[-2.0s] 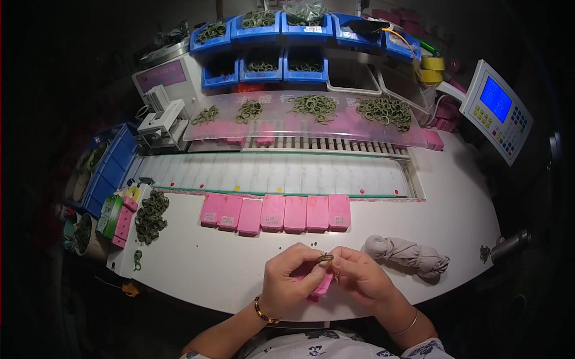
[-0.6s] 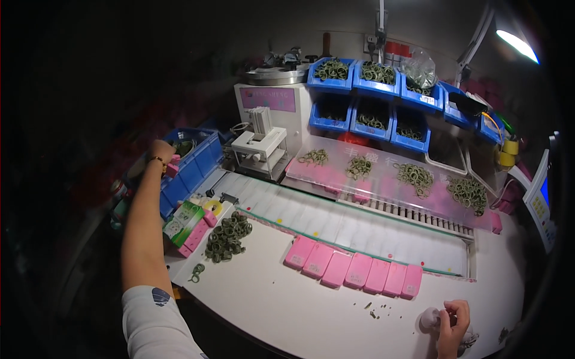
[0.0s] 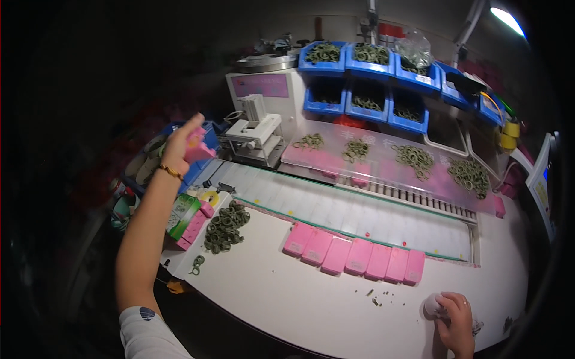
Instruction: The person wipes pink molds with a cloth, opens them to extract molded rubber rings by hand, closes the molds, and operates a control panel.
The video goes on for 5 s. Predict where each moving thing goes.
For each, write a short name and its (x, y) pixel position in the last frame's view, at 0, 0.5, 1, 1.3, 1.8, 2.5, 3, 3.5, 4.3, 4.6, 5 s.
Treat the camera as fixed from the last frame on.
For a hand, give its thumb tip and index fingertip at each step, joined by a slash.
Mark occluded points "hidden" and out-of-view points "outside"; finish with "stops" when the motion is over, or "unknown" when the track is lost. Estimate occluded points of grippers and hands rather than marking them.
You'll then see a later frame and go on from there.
grey knotted cloth pouch: (448, 314) (451, 319) (434, 323) (433, 323) (465, 303) (472, 302) stops
pink rubber mold: (197, 145) (380, 286) (406, 312) (413, 313) (407, 292) (439, 295) (359, 222) (261, 180) stops
pink rubber mold: (414, 267) (414, 267) (414, 267) (414, 267) (414, 267) (414, 267) (413, 267) (422, 264) (420, 261) (416, 278) (393, 283)
green molded ring: hidden hidden hidden hidden hidden hidden hidden hidden (434, 259) (416, 266) (392, 275)
left hand: (196, 114)/(199, 129) (380, 241)/(377, 248) (389, 270)/(394, 268) (393, 268)/(393, 267) (383, 254)/(391, 264) (399, 302)/(402, 274) (350, 229)/(344, 216) (376, 223)/(366, 211) (411, 290)/(425, 251) (420, 283)/(415, 258) (401, 252)/(395, 265)
right hand: (441, 318)/(441, 302) (444, 321)/(438, 302) (406, 322)/(402, 311) (400, 323)/(397, 310) (451, 295)/(449, 275) (410, 297)/(420, 286) (405, 278)/(419, 246) (416, 282)/(430, 246) (423, 277)/(430, 250) (422, 273)/(423, 256) (390, 297)/(415, 255)

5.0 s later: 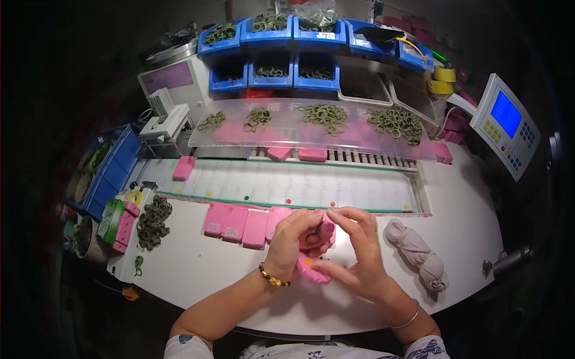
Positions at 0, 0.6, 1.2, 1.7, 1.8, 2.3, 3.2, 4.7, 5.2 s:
pink rubber mold: (316, 248) (316, 249) (311, 241) (321, 267) (321, 265) (326, 260) (330, 254) (90, 160) (218, 203)
green molded ring: (313, 239) (316, 240) (339, 232) (337, 222) (335, 220) (336, 222) (344, 236) hidden hidden
left hand: (319, 213)/(316, 228) (310, 214)/(307, 215) (297, 199)/(307, 215) (333, 228)/(341, 236) (332, 226)/(340, 235) (336, 233)/(340, 232) (333, 238)/(340, 230) (84, 143)/(87, 147) (219, 167)/(221, 172)
right hand: (317, 263)/(331, 214) (324, 259)/(327, 252) (349, 238)/(358, 232) (346, 244)/(347, 239) (346, 243)/(348, 238) (342, 242)/(348, 238) (346, 241)/(351, 232) (412, 251)/(413, 231) (407, 253)/(392, 230)

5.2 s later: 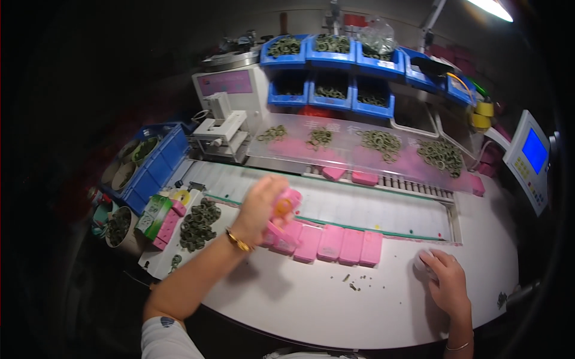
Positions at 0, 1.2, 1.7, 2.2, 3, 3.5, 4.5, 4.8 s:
pink rubber mold: (283, 215) (373, 251) (406, 258) (397, 251) (274, 181) (248, 177) stops
pink rubber mold: (371, 249) (371, 249) (371, 249) (370, 248) (370, 248) (376, 242) (351, 253) (354, 263)
green molded ring: hidden hidden hidden hidden hidden hidden (354, 237) (359, 253)
left hand: (281, 180)/(281, 185) (343, 213)/(355, 227) (368, 258)/(364, 242) (363, 258)/(352, 236) (278, 188)/(266, 180) (373, 236)/(383, 229) (358, 218)/(352, 227) (359, 234)/(350, 244)
right hand: (437, 277)/(428, 254) (427, 268)/(421, 251) (367, 276)/(383, 251) (380, 252)/(386, 246) (366, 266)/(370, 229) (370, 268)/(394, 214) (345, 289)/(347, 268) (368, 265)/(374, 249)

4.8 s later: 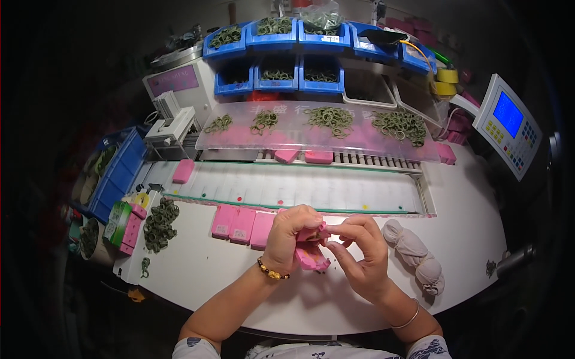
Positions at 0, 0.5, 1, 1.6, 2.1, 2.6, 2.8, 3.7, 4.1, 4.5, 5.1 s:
grey knotted cloth pouch: (415, 255) (415, 255) (415, 255) (415, 255) (415, 255) (415, 255) (415, 255) (415, 255) (415, 255) (408, 256) (410, 226)
pink rubber mold: (312, 248) (317, 250) (305, 235) (320, 259) (326, 268) (329, 266) (329, 270) (261, 270) (88, 189) (103, 179) (305, 268)
green molded ring: (315, 236) (320, 239) (327, 237) (332, 223) (353, 221) (347, 226) (347, 231) hidden hidden hidden hidden
left hand: (313, 217)/(306, 228) (317, 219)/(305, 221) (295, 198)/(301, 209) (330, 230)/(334, 228) (336, 237)/(341, 235) (333, 237)/(334, 238) (334, 238)/(336, 243) (298, 220)/(299, 222) (86, 169)/(89, 173) (95, 148)/(105, 158) (307, 221)/(307, 218)
right hand: (327, 248)/(329, 231) (330, 247)/(332, 244) (340, 242)/(344, 237) (347, 234)/(351, 225) (357, 220)/(354, 223) (343, 235)/(344, 229) (343, 240)/(343, 233) (353, 240)/(355, 222) (391, 238)/(392, 229) (406, 260)/(405, 233) (410, 243)/(404, 216)

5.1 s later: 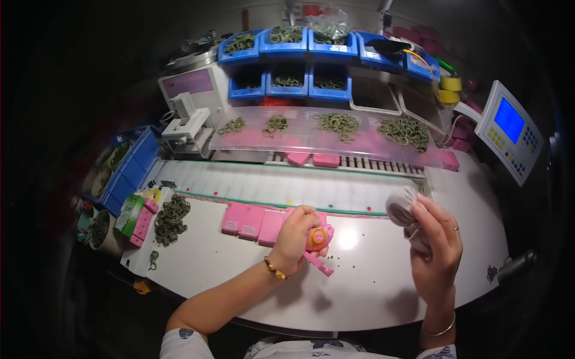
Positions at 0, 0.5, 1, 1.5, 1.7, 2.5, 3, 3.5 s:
grey knotted cloth pouch: (415, 223) (369, 277) (409, 257) stops
pink rubber mold: (319, 248) (366, 257) (336, 250) (336, 268) (317, 267) (228, 164) (230, 145) (230, 145)
pink rubber mold: (320, 220) (320, 220) (320, 220) (320, 220) (320, 220) (319, 229) (327, 234) (335, 241)
left hand: (318, 219)/(318, 216) (332, 218)/(325, 214) (307, 204)/(319, 212) (319, 236)/(318, 220) (316, 245)/(316, 229) (241, 185)/(231, 175) (297, 185)/(289, 162) (302, 169)/(307, 161)
right hand: (415, 242)/(409, 214) (352, 281)/(338, 262) (398, 253)/(394, 230) (321, 270)/(338, 231) (323, 263)/(336, 236) (318, 246)/(322, 208) (326, 248)/(327, 214) (331, 259)/(332, 224)

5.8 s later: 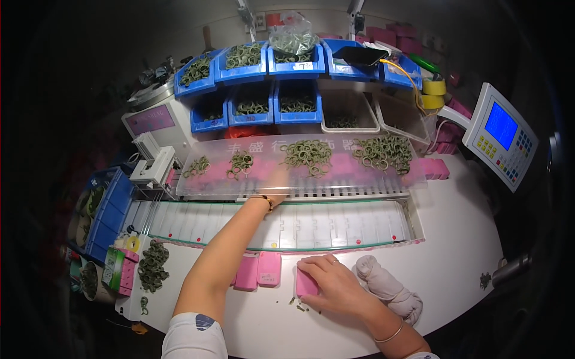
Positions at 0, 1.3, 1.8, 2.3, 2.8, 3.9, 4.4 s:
pink rubber mold: (307, 280) (318, 263) (294, 276) (302, 284) (293, 276) (306, 287) (308, 290)
green molded ring: hidden (309, 262) (291, 266) (292, 276) (292, 286) (318, 254) (326, 257)
left hand: (290, 179)/(291, 171) (320, 283)/(321, 239) (292, 249)/(288, 259) (303, 261)/(295, 271) (282, 245)/(283, 245) (310, 260)/(312, 257) (313, 260)/(314, 260)
right hand: (306, 296)/(303, 267) (320, 277)/(327, 248) (294, 301)/(292, 288) (314, 286)/(308, 279) (303, 289)/(301, 289) (333, 255)/(329, 248) (331, 258)/(328, 258)

